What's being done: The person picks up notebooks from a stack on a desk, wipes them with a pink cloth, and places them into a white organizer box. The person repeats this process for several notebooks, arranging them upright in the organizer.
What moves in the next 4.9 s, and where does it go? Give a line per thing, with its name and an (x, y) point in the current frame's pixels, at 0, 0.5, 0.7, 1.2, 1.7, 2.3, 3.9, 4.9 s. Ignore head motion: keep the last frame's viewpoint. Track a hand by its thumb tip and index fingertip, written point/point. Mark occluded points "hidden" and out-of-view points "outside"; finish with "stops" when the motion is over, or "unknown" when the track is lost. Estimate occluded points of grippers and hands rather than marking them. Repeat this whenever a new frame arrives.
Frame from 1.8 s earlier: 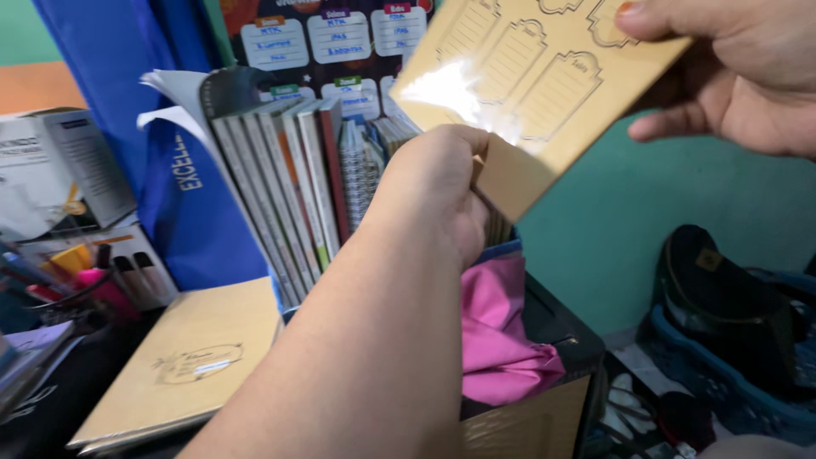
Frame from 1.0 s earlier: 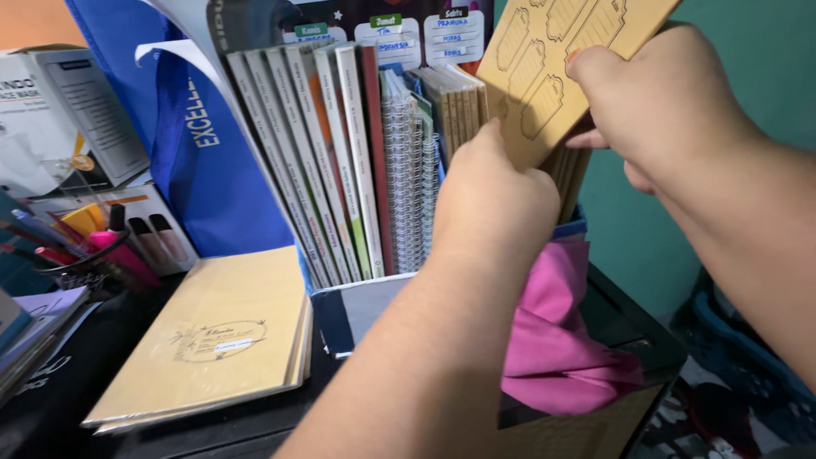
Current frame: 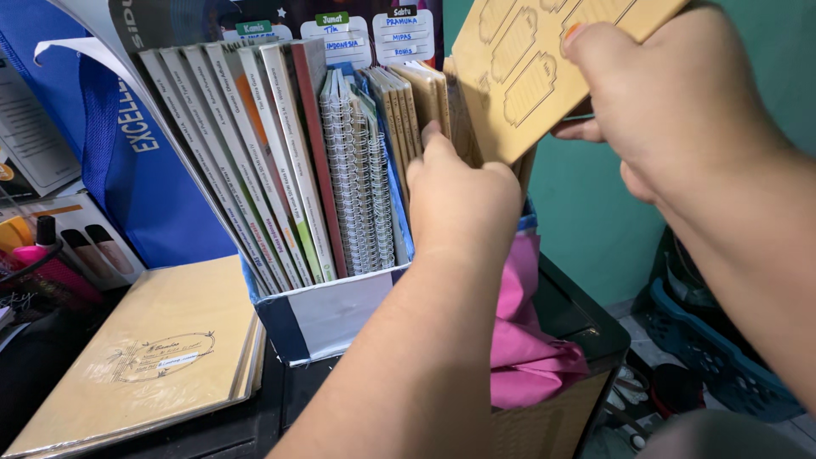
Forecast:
tan covered notebook: (542, 54) (494, 44) (457, 81) (441, 124) (434, 136) hidden hidden hidden
tan covered notebook: (153, 351) (153, 351) (153, 351) (153, 351) (153, 351) (153, 351) (131, 267) outside
left hand: (483, 171)/(427, 124) (484, 190)/(423, 159) (458, 214)/(430, 179) (423, 188)/(383, 143) (401, 207)/(377, 169) (125, 397)/(64, 368) (134, 335)/(161, 272) (57, 43)/outside
right hand: (584, 36)/(579, 46) outside/(550, 37) (459, 103)/(461, 121) (433, 179)/(431, 171) (434, 189)/(449, 187) (229, 391)/(201, 362) (127, 214)/(127, 261) outside

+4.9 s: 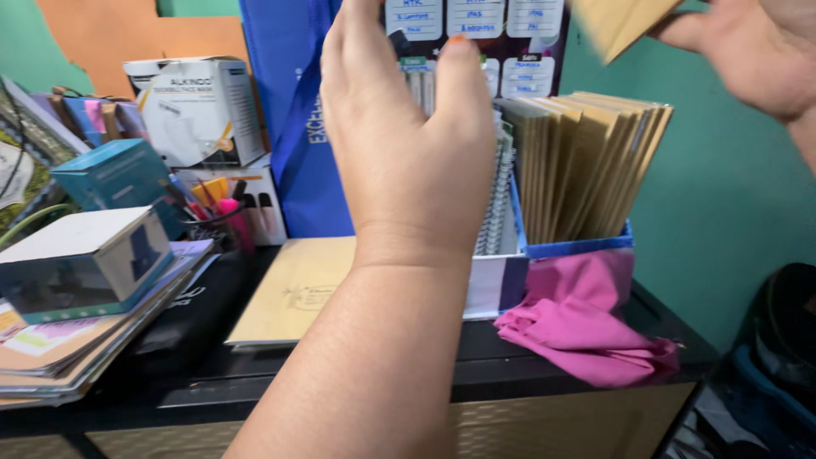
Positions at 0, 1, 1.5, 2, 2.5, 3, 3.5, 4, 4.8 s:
tan covered notebook: (625, 19) (633, 52) (628, 77) (560, 158) (569, 152) hidden hidden hidden hidden
tan covered notebook: (300, 287) (300, 287) (300, 287) (300, 287) (332, 272) (337, 272) (305, 204) (452, 14) (726, 13)
left hand: (459, 60)/outside (579, 196)/(591, 182) (573, 198)/(580, 183) (384, 200)/(396, 199) (322, 299)/(256, 285) (282, 284)/(256, 300) (298, 194)/(271, 201) (499, 160)/(473, 81) (563, 161)/(564, 94)
right hand: outside (653, 59)/(643, 35) (604, 128)/(599, 117) (551, 201)/(546, 192) (570, 200)/(575, 184) (572, 200)/(595, 168) (404, 202)/(407, 228) (524, 35)/(492, 63) (725, 33)/(724, 19)

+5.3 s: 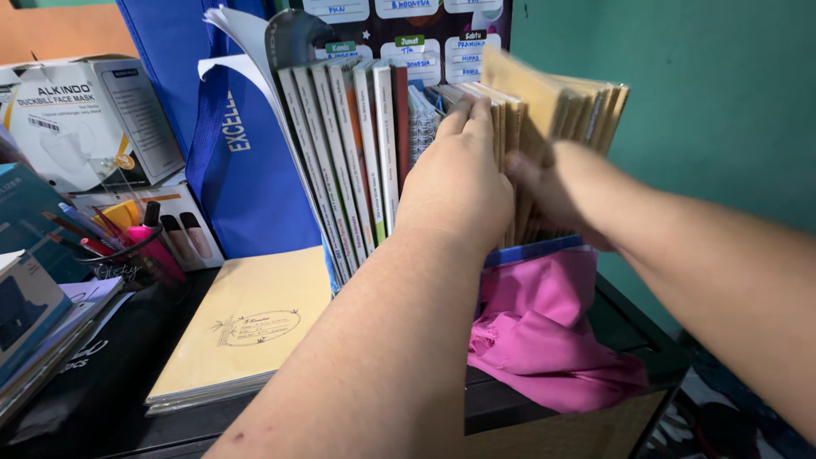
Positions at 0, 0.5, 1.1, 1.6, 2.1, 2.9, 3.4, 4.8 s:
tan covered notebook: (529, 121) (514, 157) (512, 155) hidden hidden hidden hidden hidden
tan covered notebook: (249, 321) (249, 321) (249, 321) (249, 321) (219, 332) (71, 108) (406, 34) (509, 96)
left hand: (490, 169)/(475, 92) (506, 202)/(476, 86) (423, 212)/(438, 182) (184, 365)/(166, 348) (172, 328)/(192, 325) (140, 285)/(17, 173) (333, 315)/(295, 227) (494, 169)/(505, 158)
right hand: (505, 162)/(508, 185) (489, 198)/(475, 201) (522, 186)/(531, 161) (291, 405)/(251, 352) (298, 409)/(276, 374) outside/(1, 163) outside (485, 177)/(474, 173)

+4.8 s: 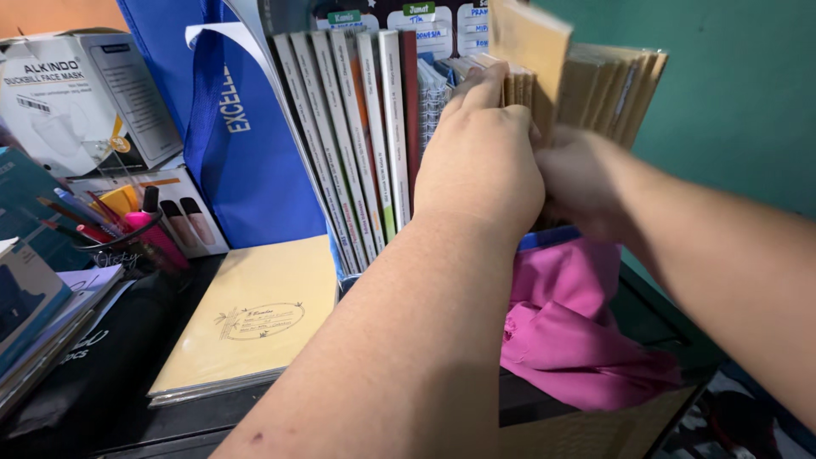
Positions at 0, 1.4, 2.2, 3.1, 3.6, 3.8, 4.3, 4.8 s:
tan covered notebook: (533, 70) (529, 124) hidden hidden hidden hidden hidden hidden
tan covered notebook: (252, 312) (252, 312) (255, 303) (86, 78) outside outside (580, 31) (530, 132)
left hand: (516, 151)/(528, 140) (476, 187)/(493, 166) (182, 328)/(185, 322) (154, 317)/(36, 194) (406, 197)/(350, 63) (467, 175)/(452, 64) (487, 136)/(477, 67) (518, 157)/(472, 68)
right hand: (504, 161)/(491, 157) (499, 178)/(531, 120) (300, 394)/(285, 361) outside outside outside (552, 116)/(562, 112) (518, 158)/(503, 184)

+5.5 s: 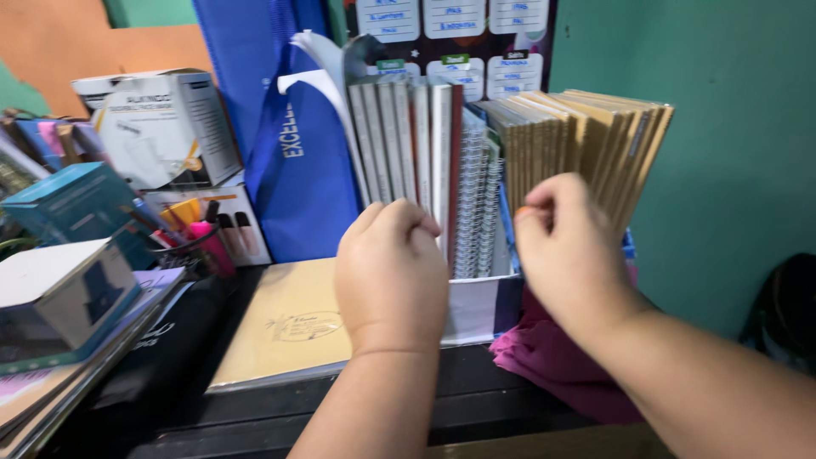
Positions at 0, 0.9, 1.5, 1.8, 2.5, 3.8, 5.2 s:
tan covered notebook: (291, 319) (291, 313) (262, 130) (251, 102) (563, 0) (596, 137) hidden
tan covered notebook: hidden hidden (264, 325) (264, 325) (264, 325) (264, 325) (61, 14)
left hand: (415, 229)/(427, 233) (243, 329)/(255, 321) (271, 292)/(246, 227) (279, 296)/(223, 192) (478, 174)/(421, 1) (298, 330)/(263, 297) (56, 108)/outside
right hand: (520, 206)/(535, 197) (346, 392)/(333, 361) (211, 131)/(235, 185) (231, 91)/(230, 97) outside (574, 185)/(575, 193) (489, 137)/(477, 122)

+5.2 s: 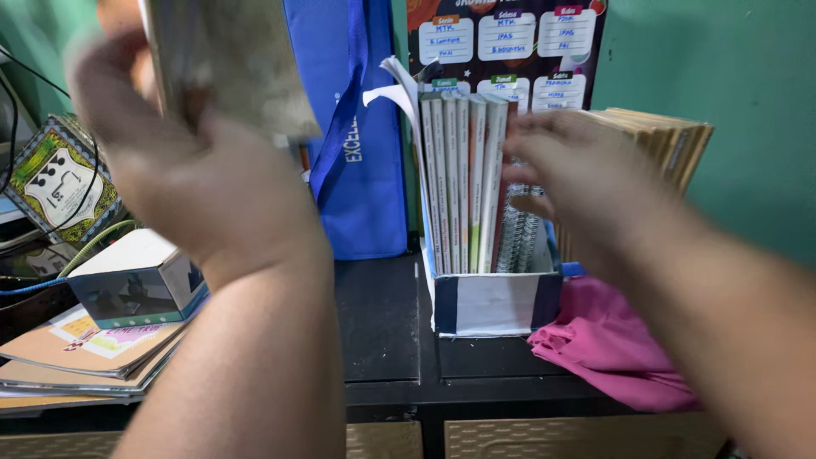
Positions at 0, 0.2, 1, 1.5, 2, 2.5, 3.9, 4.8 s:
tan covered notebook: (229, 57) (403, 54) outside outside (614, 105) (620, 168) hidden hidden
small white and teal product box: (134, 280) (134, 280) (134, 280) (134, 280) (134, 280) (134, 280) (134, 280) (80, 190)
left hand: (212, 119)/(151, 48) outside (598, 160)/(609, 108) (578, 153)/(582, 131) (587, 160)/(586, 133) (606, 151)/(598, 128) (202, 269)/(102, 236) (118, 213)/(26, 176)
right hand: (519, 147)/(509, 136) outside outside (782, 62)/(788, 25) (614, 165)/(632, 142) (628, 150)/(700, 79) (376, 214)/(358, 176) (350, 357)/(338, 325)

